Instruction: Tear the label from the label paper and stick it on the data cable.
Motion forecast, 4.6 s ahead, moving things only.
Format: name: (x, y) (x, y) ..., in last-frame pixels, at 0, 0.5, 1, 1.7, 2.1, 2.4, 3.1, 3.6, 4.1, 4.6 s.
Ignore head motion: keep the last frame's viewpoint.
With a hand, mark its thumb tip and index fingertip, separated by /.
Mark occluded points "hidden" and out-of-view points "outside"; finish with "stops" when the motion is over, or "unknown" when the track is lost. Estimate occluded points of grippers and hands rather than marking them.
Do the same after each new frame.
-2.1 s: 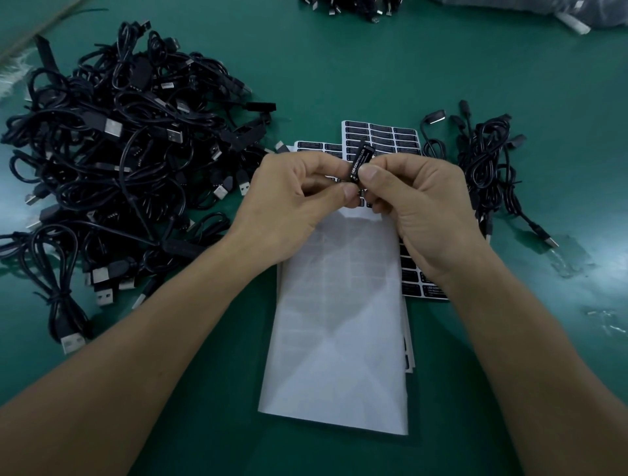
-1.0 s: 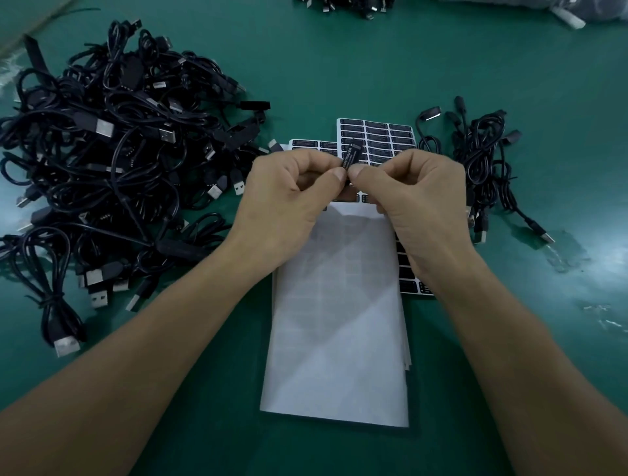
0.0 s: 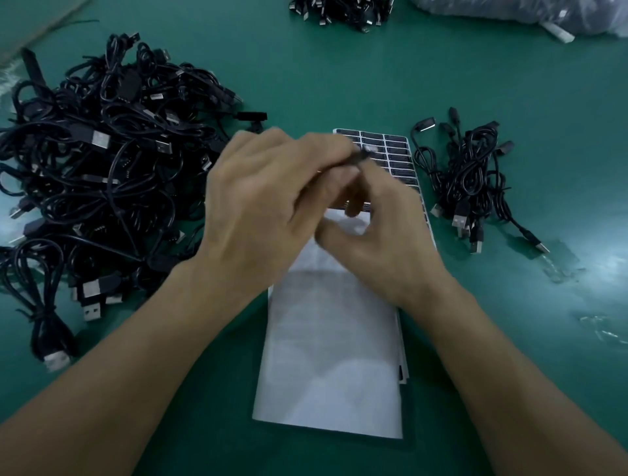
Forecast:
black USB cable: (353, 159) (402, 142) (522, 141) (488, 186) (488, 186) hidden hidden hidden hidden hidden
black USB cable: hidden (351, 197) (304, 224) (262, 244) (313, 189) (276, 160) (311, 158) (301, 158) (289, 160) (264, 153)
partly used white label sheet: (332, 309) (332, 309) (332, 309) (332, 309) (344, 298) (347, 286) (361, 278) (351, 286) (353, 275) (364, 289)
small black label: (363, 154) (493, 68) hidden hidden hidden hidden hidden hidden hidden hidden
small black label: hidden hidden hidden hidden (312, 209) (321, 206) (322, 205) (325, 199) (329, 199) (309, 206)
left hand: (336, 151)/(335, 152) (326, 143)/(324, 130) (324, 221)/(300, 210) (267, 96)/(257, 114) (327, 208)/(302, 190) (251, 185)/(259, 163) (348, 208)/(303, 203) (338, 209)/(296, 201) (328, 210)/(282, 195) (292, 191)/(262, 186)
right hand: (316, 215)/(316, 194) (380, 158)/(371, 140) outside (331, 207)/(347, 182) (328, 219)/(358, 162) (353, 217)/(386, 139) (349, 206)/(358, 194) (351, 206)/(353, 193) (354, 207)/(354, 196) (363, 212)/(376, 186)

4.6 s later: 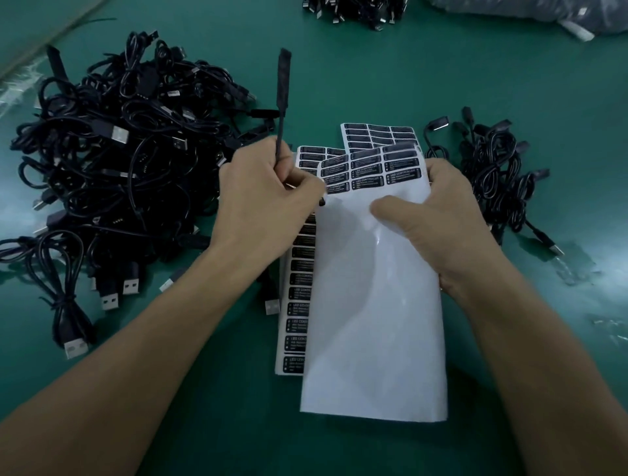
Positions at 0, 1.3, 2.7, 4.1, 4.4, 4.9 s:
black USB cable: (279, 147) (317, 125) (299, 254) (313, 263) stops
small black label: (322, 200) (369, 162) (378, 156) (368, 162) stops
left hand: (304, 186)/(276, 179) (306, 121)/(303, 199) (352, 169)/(366, 180) (363, 194)/(359, 195) stops
right hand: (375, 208)/(389, 182) (371, 174)/(372, 174) (372, 164)/(380, 165) (368, 170)/(368, 170) stops

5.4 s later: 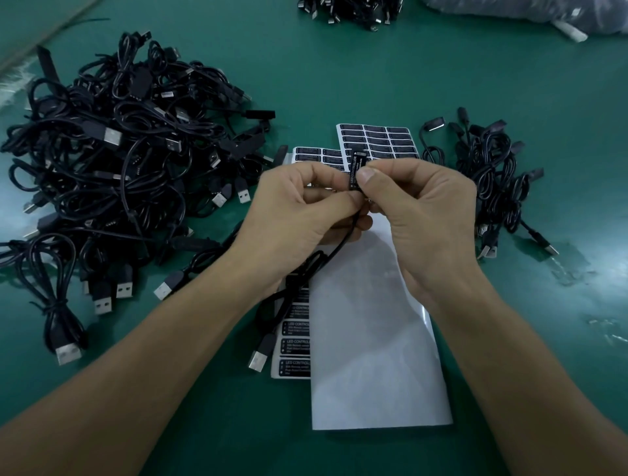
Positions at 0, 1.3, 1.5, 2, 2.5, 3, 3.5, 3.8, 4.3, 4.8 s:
black USB cable: (306, 270) (291, 294) (293, 286) (354, 255) (521, 217) stops
black USB cable: (203, 259) (203, 259) (203, 259) (203, 259) (274, 162) (276, 182) (281, 177) (299, 153) (331, 169) (307, 176)
partly used white label sheet: (371, 299) (371, 299) (371, 299) (371, 299) (371, 299) (371, 299) (367, 299) (356, 292) (343, 293) (341, 299)
small black label: hidden hidden hidden hidden (386, 203) (386, 203) (374, 194) (368, 183) (348, 182) (342, 183)
left hand: (359, 197)/(355, 197) (364, 195)/(358, 213) (361, 184)/(369, 190) (263, 94)/(279, 138) (291, 180)/(273, 170) (254, 194)/(249, 190) (258, 170)/(255, 179) (299, 155)/(292, 161) (320, 153)/(320, 185) (323, 171)/(321, 169)
right hand: (361, 173)/(362, 171) (363, 159)/(356, 181) (387, 144)/(361, 185) (319, 204)/(320, 221) (495, 130)/(532, 103) (357, 199)/(393, 163) (340, 216)/(370, 150) (345, 197)/(377, 166) (367, 188)/(366, 169) (359, 190)/(371, 172)

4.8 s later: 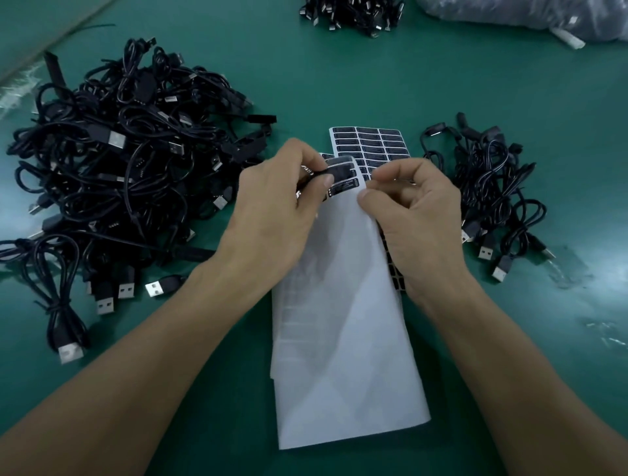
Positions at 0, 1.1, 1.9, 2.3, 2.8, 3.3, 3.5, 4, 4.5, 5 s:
black USB cable: (309, 180) (193, 262) (187, 262) (190, 262) (188, 260) (274, 253) (268, 257) (268, 261) (273, 264) (303, 186)
partly used white label sheet: (341, 299) (352, 314) (332, 315) (320, 314) (327, 312) stops
small black label: (343, 186) (342, 186) (340, 189) (339, 190) (349, 184) (356, 177) (361, 168) (359, 168) (353, 180) (346, 193)
left hand: (325, 174)/(322, 173) (343, 186)/(342, 192) (338, 170)/(327, 183) (329, 166)/(330, 187) (338, 175)/(341, 189) (313, 148)/(316, 140) (307, 154)/(320, 158) (317, 162)/(341, 170) (318, 170)/(343, 175) (345, 173)/(335, 192)
right hand: (359, 193)/(371, 176) (355, 195)/(368, 181) (353, 196)/(368, 191) (360, 200)/(361, 191) (344, 192)/(343, 195) (361, 178)/(357, 168) (363, 181)/(362, 162) (371, 174)/(364, 153) (358, 186)/(374, 151) (337, 202)/(359, 138)

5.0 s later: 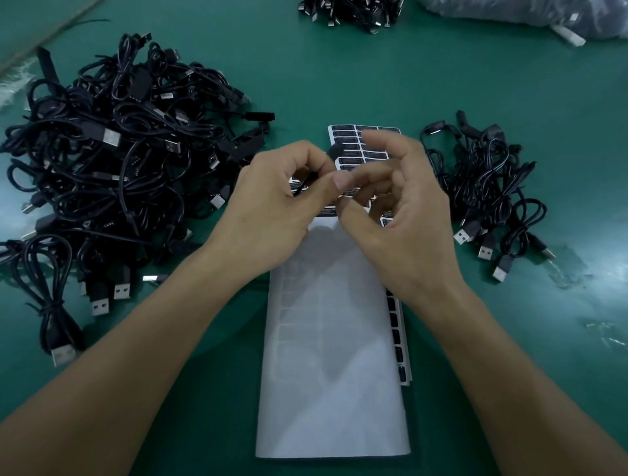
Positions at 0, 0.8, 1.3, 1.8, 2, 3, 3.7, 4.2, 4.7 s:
black USB cable: (302, 184) (275, 258) (254, 274) (268, 274) (266, 273) (253, 281) stops
small black label: (345, 191) (362, 168) (394, 146) (366, 166) (355, 183) (350, 203) stops
left hand: (345, 171)/(335, 190) (347, 150)/(340, 168) (310, 137)/(313, 132) (325, 175)/(337, 197) (327, 183)/(335, 203) (329, 218)/(339, 228) (328, 221)/(337, 229) (328, 219)/(336, 228) (332, 220)/(341, 227)
right hand: (336, 201)/(359, 136) (347, 178)/(346, 176) (383, 159)/(385, 158) (363, 174)/(356, 183) (354, 186)/(351, 197) (352, 202)/(353, 212) stops

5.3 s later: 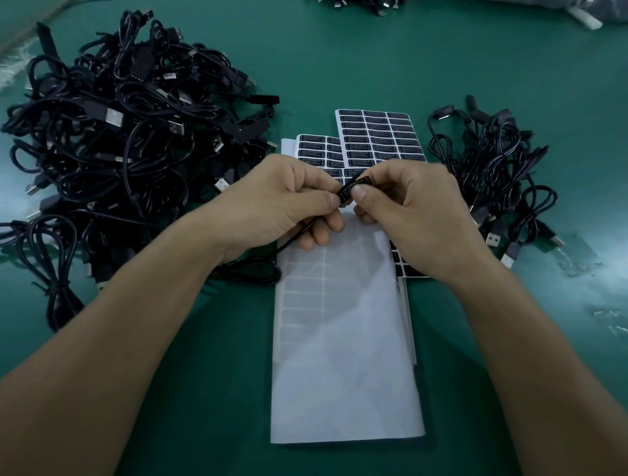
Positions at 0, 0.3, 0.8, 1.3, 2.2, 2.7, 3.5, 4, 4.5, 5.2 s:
black USB cable: (255, 266) (255, 267) (262, 271) (264, 272) (263, 268) (266, 262) (266, 260) (267, 260) (267, 262) (272, 266)
small black label: (353, 189) (353, 185) (354, 182) (357, 178) (350, 179) (351, 168) (355, 168) stops
left hand: (334, 202)/(345, 212) (340, 201)/(347, 211) (335, 199)/(343, 209) (337, 199)/(343, 209) (344, 191)/(349, 200) (340, 182)/(349, 194) (344, 185)/(349, 189) (346, 189)/(351, 192) (348, 189)/(350, 193) (344, 189)/(343, 194)
right hand: (354, 187)/(352, 197) (350, 186)/(350, 196) (345, 187)/(351, 190) (344, 176)/(356, 175) (357, 179)/(353, 163) (355, 172)/(351, 140) (362, 167)/(404, 160) (363, 167)/(407, 165) (365, 167)/(407, 168) (357, 172)/(399, 172)

